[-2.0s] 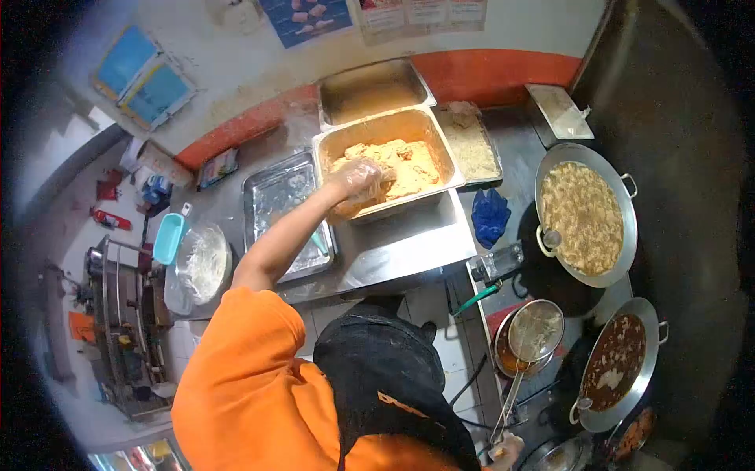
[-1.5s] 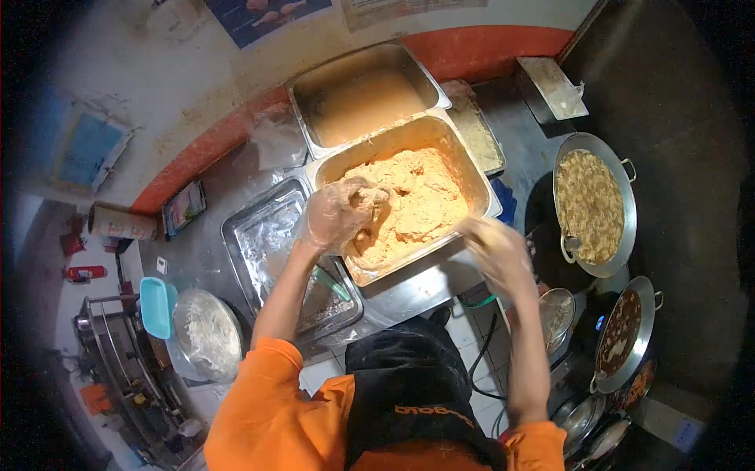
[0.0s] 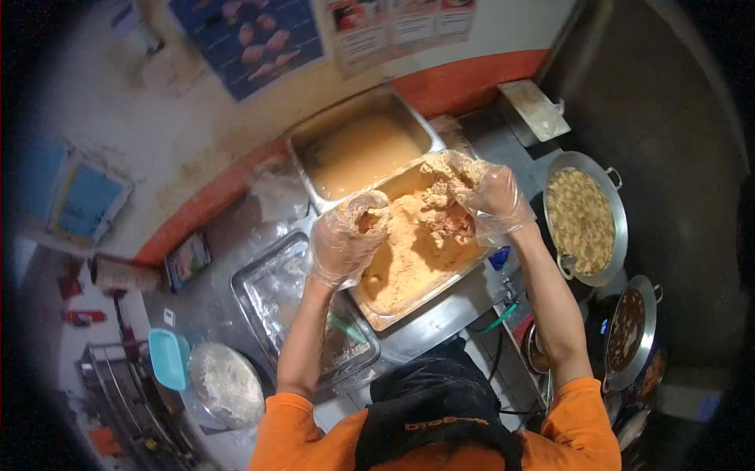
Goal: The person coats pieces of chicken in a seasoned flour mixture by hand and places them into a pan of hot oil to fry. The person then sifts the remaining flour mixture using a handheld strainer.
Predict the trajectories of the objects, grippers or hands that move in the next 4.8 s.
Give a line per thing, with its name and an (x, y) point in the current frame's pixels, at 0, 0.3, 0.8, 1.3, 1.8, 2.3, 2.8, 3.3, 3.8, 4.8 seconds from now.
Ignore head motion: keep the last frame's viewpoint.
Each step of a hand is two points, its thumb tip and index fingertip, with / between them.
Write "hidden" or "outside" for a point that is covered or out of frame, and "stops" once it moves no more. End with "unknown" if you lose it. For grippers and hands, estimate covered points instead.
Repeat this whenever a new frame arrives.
flour-coated chicken pieces: (369, 217) (489, 221) (644, 298) (640, 327) hidden hidden hidden hidden hidden hidden
flour-coated chicken pieces: (448, 198) (591, 212) (659, 319) (629, 328) hidden hidden hidden hidden hidden hidden
flour-coated chicken pieces: hidden hidden hidden hidden hidden hidden hidden (392, 223) (375, 220) (650, 317)
flour-coated chicken pieces: hidden hidden hidden hidden hidden hidden hidden (433, 227) (429, 221) (627, 337)
left hand: (385, 226)/(375, 201) (506, 238)/(507, 210) (643, 301)/(651, 291) (643, 328)/(642, 322) (644, 313)/(647, 310) (606, 240)/(619, 227) (390, 225)/(391, 213) (390, 228)/(392, 222) (379, 213)/(383, 200) (651, 319)/(652, 309)
right hand: (466, 190)/(457, 159) (605, 212)/(610, 191) (666, 320)/(669, 311) (633, 327)/(635, 324) (635, 349)/(636, 349) (684, 329)/(685, 322) (456, 223)/(450, 217) (437, 241)/(436, 215) (440, 227)/(443, 218) (627, 341)/(627, 338)

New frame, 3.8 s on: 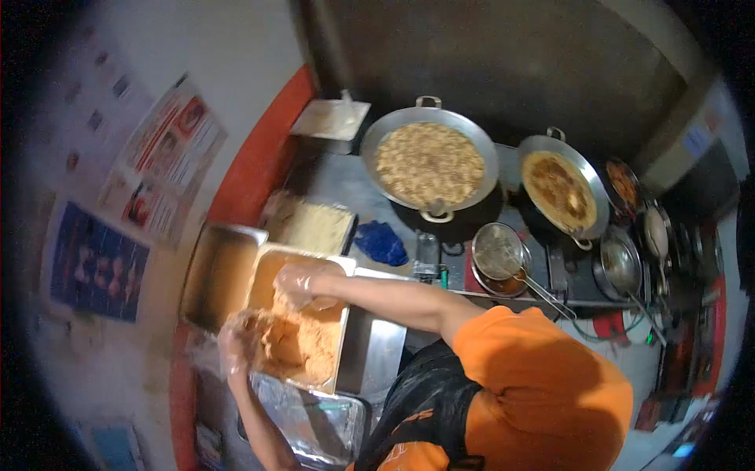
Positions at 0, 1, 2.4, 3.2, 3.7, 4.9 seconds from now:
flour-coated chicken pieces: (257, 330) (552, 167) hidden hidden hidden hidden
flour-coated chicken pieces: (287, 299) (560, 195) hidden hidden hidden hidden
left hand: (255, 323)/(250, 313) (554, 167)/(548, 158) (338, 406)/(323, 403) (273, 345)/(265, 334) (263, 340)/(257, 333) (266, 351)/(273, 336)
right hand: (298, 296)/(296, 288) (563, 197)/(561, 195) (552, 305)/(551, 295) (554, 297)/(554, 292) (290, 296)/(284, 280) (297, 321)/(286, 294)

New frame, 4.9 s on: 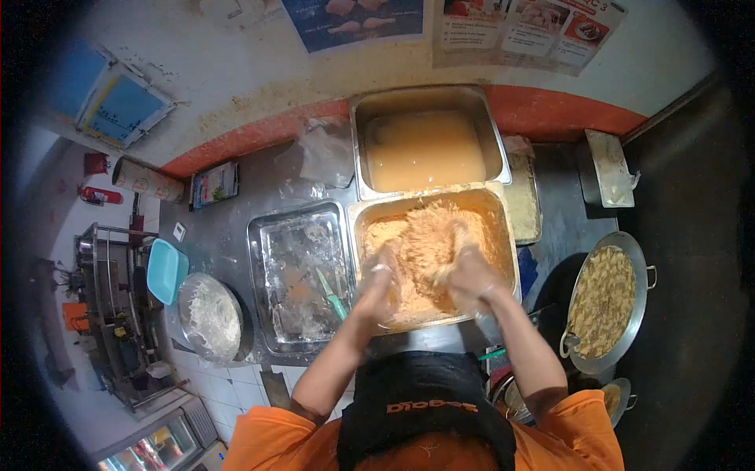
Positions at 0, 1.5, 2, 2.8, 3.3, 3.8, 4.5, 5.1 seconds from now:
flour-coated chicken pieces: hidden hidden hidden hidden hidden (402, 247) (406, 224) (545, 404)
flour-coated chicken pieces: hidden hidden hidden hidden (449, 250) (449, 238) (468, 231) (587, 442)
left hand: (385, 246)/(403, 241) (401, 248)/(405, 246) (389, 263)/(390, 251) (408, 252)/(405, 250) (404, 261)/(404, 257) (399, 255)/(396, 246) (397, 230)/(405, 221) (552, 401)/(566, 390)
right hand: (439, 270)/(458, 236) (428, 268)/(428, 250) (471, 250)/(462, 215) (462, 257)/(469, 247) (451, 249)/(457, 246) (448, 243)/(455, 240) (488, 234)/(481, 217) (586, 446)/(604, 434)

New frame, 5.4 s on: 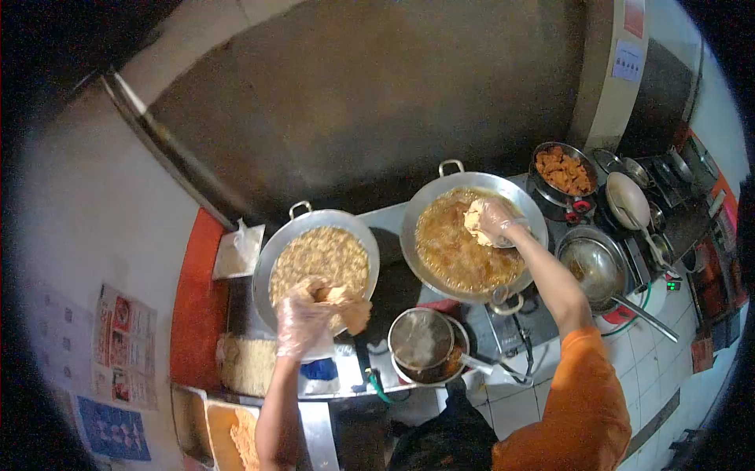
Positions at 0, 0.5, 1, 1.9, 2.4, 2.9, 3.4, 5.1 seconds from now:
flour-coated chicken pieces: (343, 305) (455, 205) hidden hidden hidden hidden hidden hidden
flour-coated chicken pieces: (478, 223) (494, 206) hidden hidden hidden hidden hidden hidden
flour-coated chicken pieces: hidden hidden hidden hidden hidden hidden (245, 436) (234, 391)
flour-coated chicken pieces: hidden hidden hidden hidden hidden hidden (274, 402) (280, 356)
left hand: (332, 303)/(326, 288) (455, 203)/(449, 198) (434, 223)/(430, 215) (276, 419)/(278, 420) (269, 426)/(269, 424) (271, 420)/(267, 409) (246, 434)/(244, 435) (231, 383)/(234, 375)
right hand: (479, 219)/(482, 213) (501, 201)/(498, 201) (510, 217)/(506, 206) (286, 408)/(284, 401) (288, 398)/(288, 388) (278, 382)/(274, 378) (278, 408)/(282, 405) (295, 351)/(291, 341)

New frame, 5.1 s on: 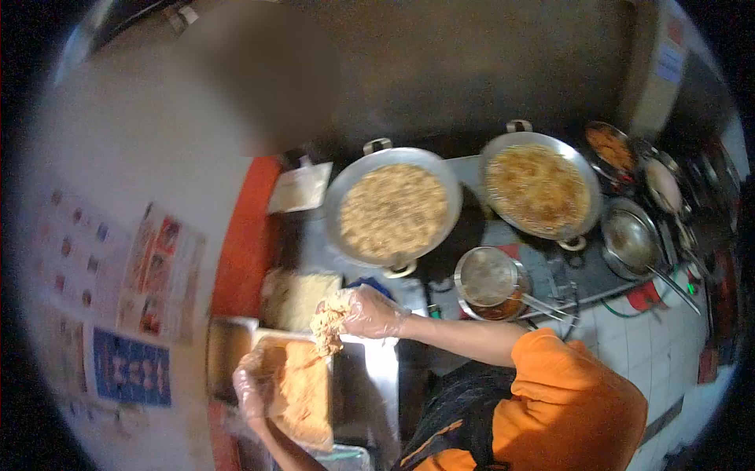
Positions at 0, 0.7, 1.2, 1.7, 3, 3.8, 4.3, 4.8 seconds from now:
flour-coated chicken pieces: (267, 367) (540, 202) hidden hidden hidden hidden hidden hidden
flour-coated chicken pieces: (329, 324) (571, 199) hidden hidden hidden hidden hidden hidden
left hand: (264, 357)/(268, 347) (535, 202)/(531, 197) (491, 203)/(487, 191) (281, 403)/(278, 395) (271, 410)/(264, 401) (268, 415)/(259, 408) (266, 414)/(257, 410) (258, 414)/(252, 409)
right hand: (348, 318)/(342, 306) (575, 192)/(572, 190) (539, 144)/(535, 137) (287, 363)/(282, 354) (311, 362)/(313, 360) (297, 405)/(280, 393) (291, 387)/(289, 380) (298, 390)/(297, 381)

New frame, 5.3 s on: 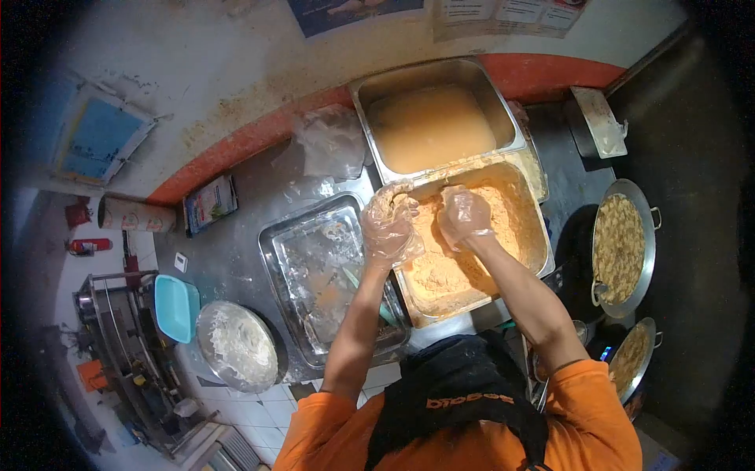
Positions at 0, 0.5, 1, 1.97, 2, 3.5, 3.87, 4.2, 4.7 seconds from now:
flour-coated chicken pieces: (401, 205) (401, 206) (401, 209) (421, 213) (420, 212) (440, 227) (429, 223) (604, 300) (639, 357)
flour-coated chicken pieces: hidden hidden hidden hidden hidden (483, 210) (522, 217) (650, 344) (631, 388)
left hand: (401, 199)/(403, 184) (405, 201)/(402, 184) (402, 198)/(401, 184) (424, 218)/(428, 206) (425, 220)/(428, 211) (436, 234)/(450, 216) (443, 230)/(448, 213) (597, 307)/(615, 289) (641, 357)/(645, 351)
right hand: (443, 213)/(448, 206) (460, 240)/(461, 234) (436, 229)/(441, 218) (470, 254)/(464, 232) (469, 251)/(465, 235) (484, 203)/(481, 208) (524, 214)/(527, 213) (646, 349)/(655, 337) (633, 388)/(634, 385)

